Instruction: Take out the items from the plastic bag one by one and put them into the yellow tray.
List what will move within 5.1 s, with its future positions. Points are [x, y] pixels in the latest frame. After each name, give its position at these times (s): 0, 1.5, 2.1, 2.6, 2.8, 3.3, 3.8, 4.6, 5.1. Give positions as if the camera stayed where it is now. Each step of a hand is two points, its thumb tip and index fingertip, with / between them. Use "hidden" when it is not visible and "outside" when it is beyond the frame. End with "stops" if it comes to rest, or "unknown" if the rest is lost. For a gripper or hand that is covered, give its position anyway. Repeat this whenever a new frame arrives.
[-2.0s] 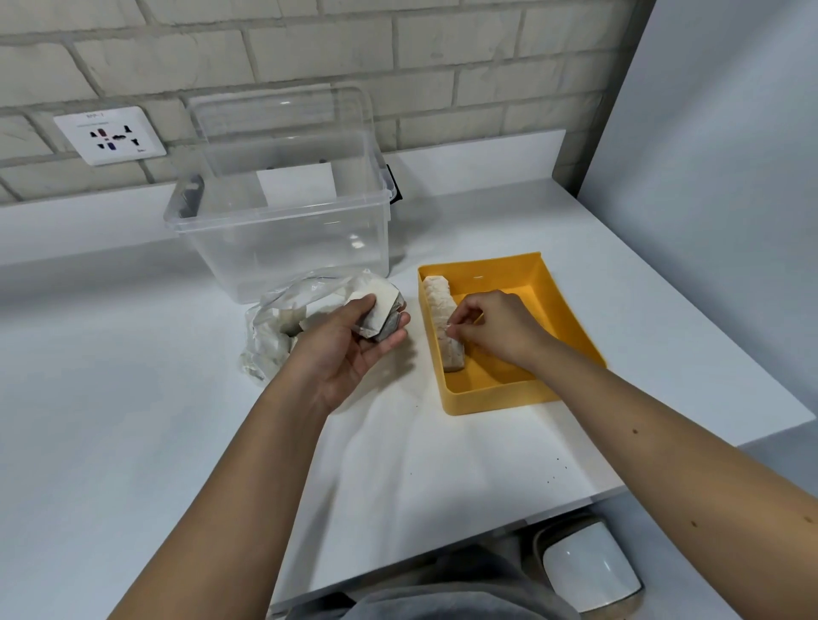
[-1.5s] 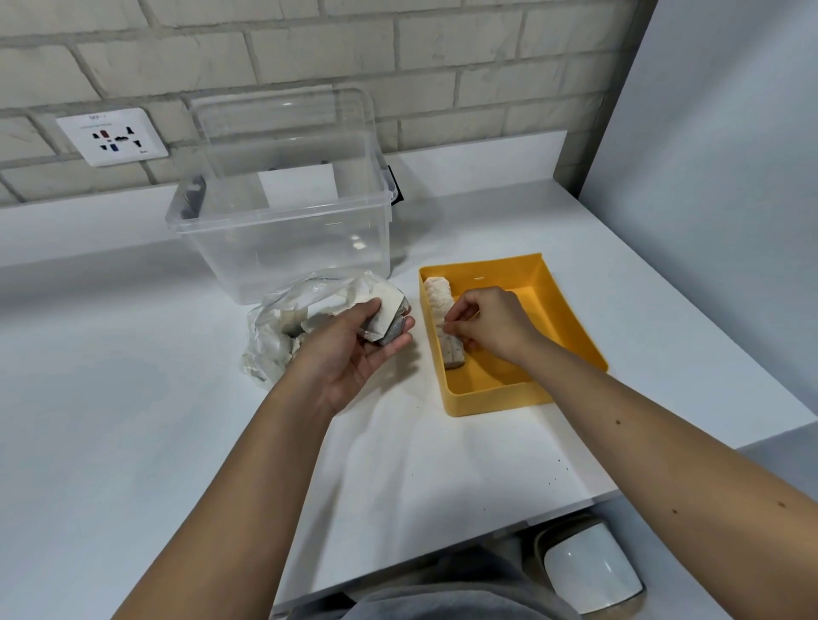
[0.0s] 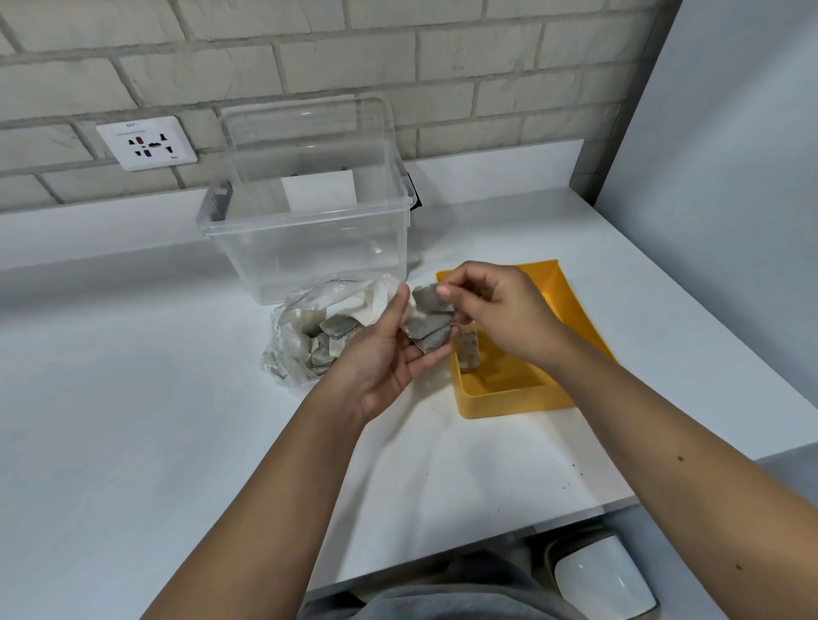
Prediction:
small stack of tea bags: [428, 330] [410, 319] [413, 320] [423, 328] [425, 330] [471, 323] [471, 355] [469, 360] [463, 370]
white and grey tea bag: [431, 298] [465, 351] [466, 354] hidden hidden hidden hidden hidden hidden
white and grey tea bag: hidden hidden [460, 301] [469, 364] [468, 364] [470, 366] hidden hidden hidden
left hand: [411, 288]/[444, 308] [410, 317]/[417, 312] [407, 310]/[415, 312] [416, 315]/[416, 318] [420, 321]/[419, 321] [461, 312]/[463, 316] [446, 349]/[448, 349] [447, 351]/[448, 352] [335, 325]/[343, 323]
right hand: [439, 292]/[438, 297] [461, 350]/[474, 330] [472, 294]/[475, 290] [466, 356]/[461, 346] [459, 349]/[457, 336] [475, 321]/[483, 318] [472, 357]/[484, 363] [463, 370]/[480, 353] [395, 324]/[404, 308]

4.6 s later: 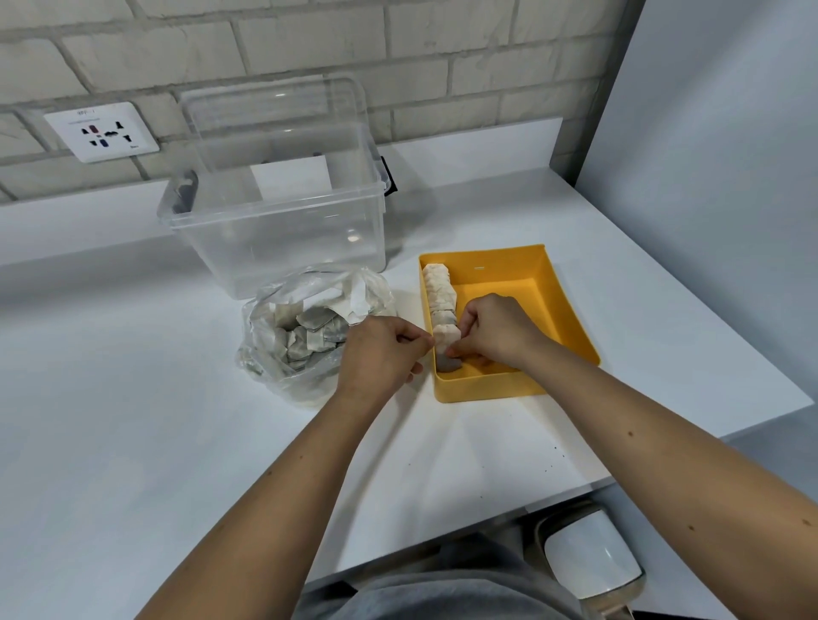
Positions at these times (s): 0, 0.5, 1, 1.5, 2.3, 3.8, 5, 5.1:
small stack of tea bags: hidden hidden [334, 325] [324, 308] [312, 300] [257, 321] [264, 336] [265, 337]
left hand: [426, 339]/[427, 341] [309, 318]/[318, 315] [329, 330]/[338, 334] [306, 299]/[320, 302] [293, 274]/[317, 293] [248, 318]/[257, 322] [262, 325]/[266, 329] [265, 329]/[267, 332]
right hand: [444, 358]/[460, 340] [371, 315]/[380, 298] [353, 328]/[362, 318] [349, 274]/[347, 268] [323, 289]/[332, 279] [286, 309]/[288, 300] [311, 341]/[327, 342] [303, 359]/[329, 347]

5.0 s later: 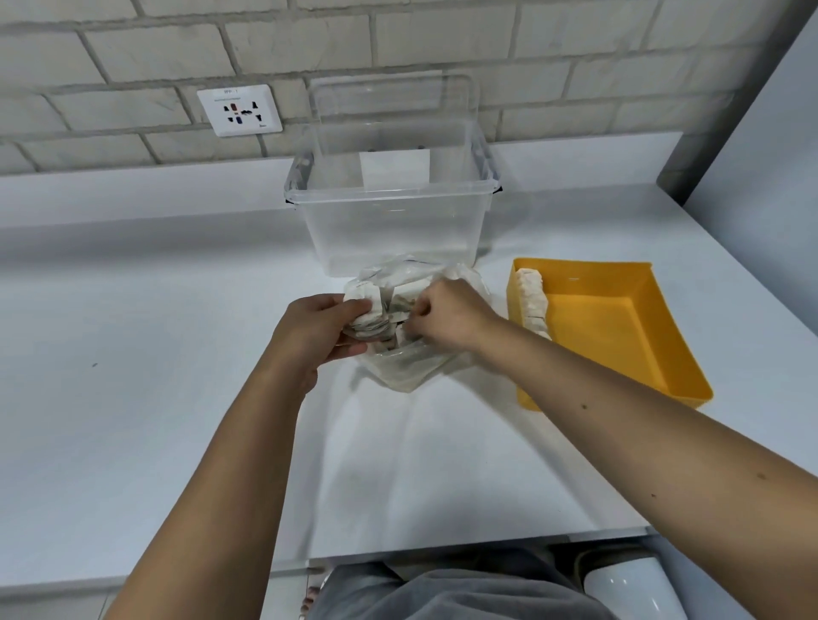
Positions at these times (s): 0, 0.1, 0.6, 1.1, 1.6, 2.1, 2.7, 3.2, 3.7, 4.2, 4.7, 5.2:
small stack of tea bags: [367, 313] [367, 315] [375, 310] [447, 291] [483, 317] [507, 338] [519, 343] [483, 322] [492, 335] [505, 348] [511, 337] [531, 355]
white and grey tea bag: hidden hidden [413, 319] [567, 303] [539, 362] [550, 368] [550, 368] hidden hidden hidden hidden hidden
white and grey tea bag: hidden hidden hidden hidden hidden hidden [535, 307] [540, 365] [536, 364] [538, 367] [550, 369] hidden
white and grey tea bag: hidden hidden hidden hidden hidden hidden hidden hidden hidden hidden [511, 328] [526, 343]
left hand: [368, 303]/[368, 307] [370, 307]/[368, 310] [377, 301]/[376, 304] [450, 283]/[449, 285] [487, 310]/[486, 309] [511, 334]/[503, 333] [514, 319]/[528, 328] [482, 317]/[488, 315] [494, 336]/[499, 334] [509, 348]/[513, 346] [505, 324]/[515, 328] [519, 315]/[540, 333]
right hand: [404, 325]/[418, 329] [392, 341]/[418, 334] [406, 334]/[415, 305] [560, 306]/[582, 309] [537, 361]/[548, 352] [535, 311]/[537, 310] [547, 301]/[542, 307] [544, 368]/[551, 365] [546, 367]/[552, 363] [542, 366]/[551, 370] [520, 341]/[531, 332] [521, 331]/[533, 333]

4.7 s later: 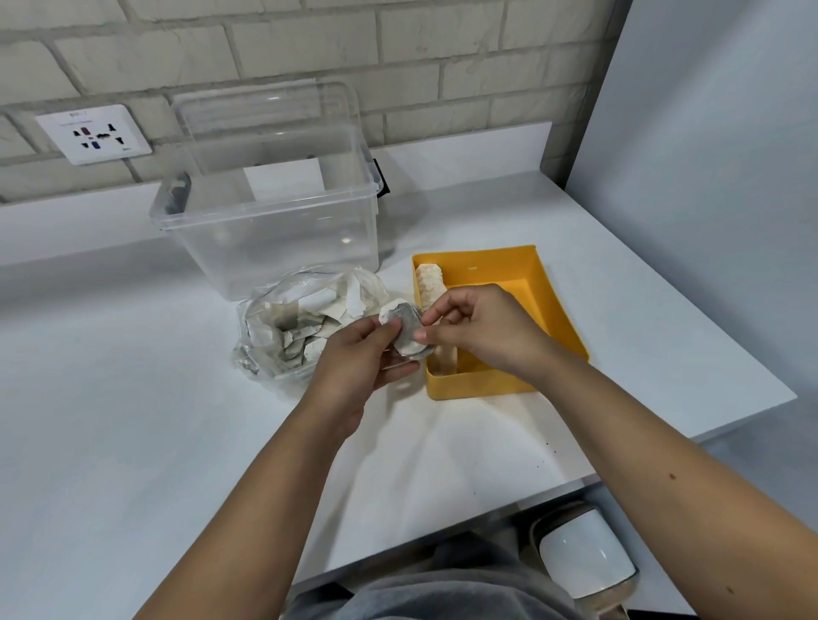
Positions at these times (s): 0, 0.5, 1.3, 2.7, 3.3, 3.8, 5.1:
small stack of tea bags: [406, 335] [425, 349] [384, 324] [427, 344] [397, 340] [407, 334] [408, 300]
white and grey tea bag: [404, 326] [419, 339] [444, 355] hidden hidden hidden hidden
white and grey tea bag: hidden hidden hidden [434, 315] [448, 362] stops
left hand: [398, 323]/[410, 326] [407, 313]/[432, 327] [382, 327]/[389, 323] [431, 347]/[433, 333] [402, 349]/[403, 334] [409, 343]/[408, 328] [396, 296]/[398, 292]
right hand: [411, 338]/[422, 327] [411, 328]/[426, 328] [445, 361]/[456, 354] [436, 307]/[441, 308] [439, 364]/[459, 355] [439, 322]/[452, 329] [457, 279]/[465, 280]

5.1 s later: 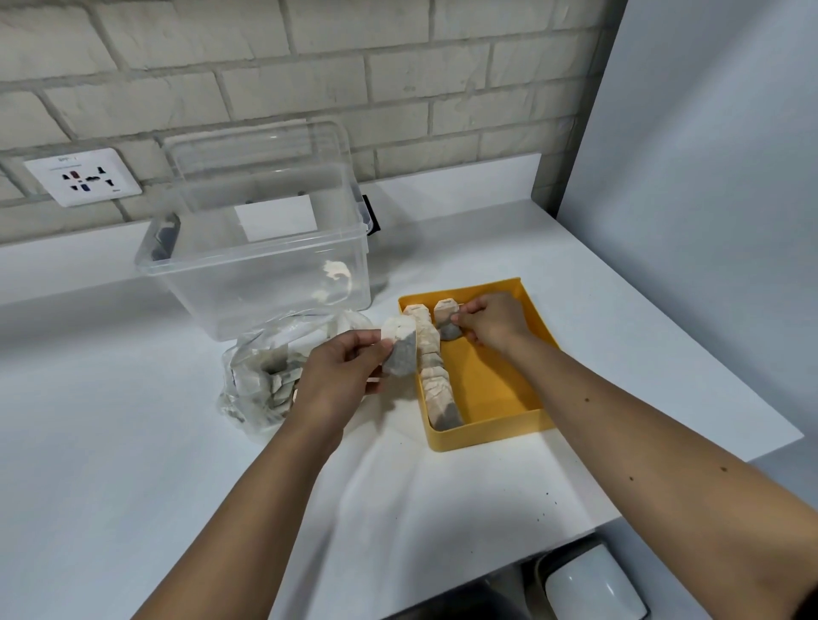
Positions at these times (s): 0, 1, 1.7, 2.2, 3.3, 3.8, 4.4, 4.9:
small stack of tea bags: [399, 345] [453, 328] [441, 327] stops
bunch of tea bags: hidden hidden hidden [284, 372] [288, 359] [241, 367] [274, 366] [254, 368]
left hand: [386, 340]/[389, 336] [343, 338]/[350, 336] [324, 376]/[326, 366] [272, 368]/[265, 374] [269, 348]/[288, 354] [223, 374]/[230, 363] [251, 348]/[270, 358] [251, 369]/[252, 359]
right hand: [450, 315]/[459, 316] [456, 318]/[463, 321] [343, 348]/[340, 339] [331, 333]/[324, 332] [293, 360]/[284, 336] [316, 383]/[317, 384] [282, 336]/[287, 337] [333, 354]/[320, 359]

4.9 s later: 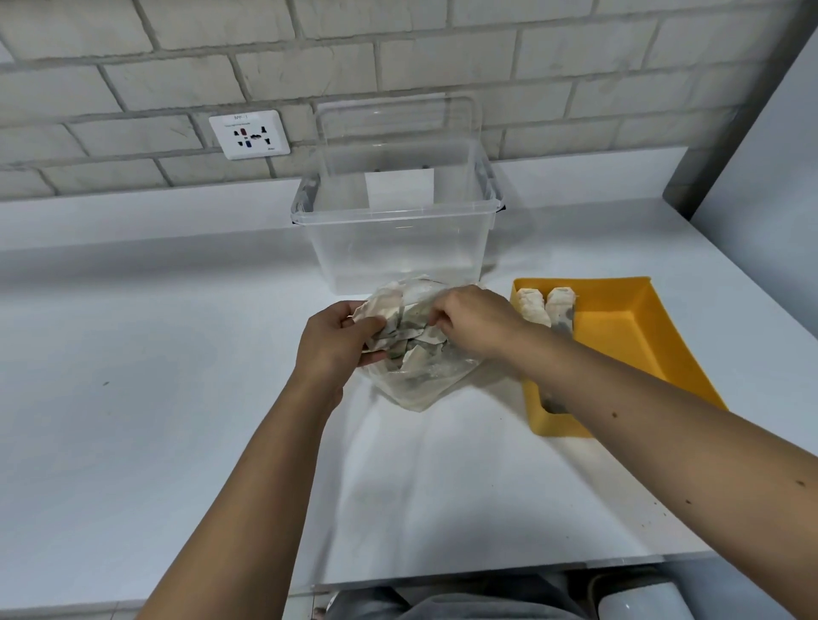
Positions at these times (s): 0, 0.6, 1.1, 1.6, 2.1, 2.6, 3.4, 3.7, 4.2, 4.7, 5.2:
bunch of tea bags: [381, 320] [396, 305] [391, 322] [427, 314] [432, 312] [416, 307] [469, 289] [498, 297] [499, 304] [517, 310] [500, 318]
white and grey tea bag: hidden hidden hidden hidden hidden [448, 325] [587, 288] [567, 327] [558, 323] hidden hidden
white and grey tea bag: hidden hidden hidden hidden hidden hidden hidden hidden hidden [544, 308] [568, 333]
left hand: [379, 321]/[379, 312] [400, 301]/[400, 307] [381, 319]/[384, 318] [429, 316]/[433, 327] [451, 299]/[458, 304] [439, 311]/[440, 311] [486, 300]/[483, 293] [509, 306]/[503, 296] [509, 313]/[504, 302] [534, 314]/[536, 310] [508, 312]/[513, 314]
right hand: [446, 322]/[432, 324] [411, 306]/[422, 298] [471, 325]/[459, 327] [449, 318]/[448, 314] [451, 329]/[449, 303] [453, 316]/[453, 289] [597, 287]/[600, 285] [573, 324]/[580, 328] [559, 319]/[570, 316] [541, 305]/[548, 302] [575, 327]/[579, 326]

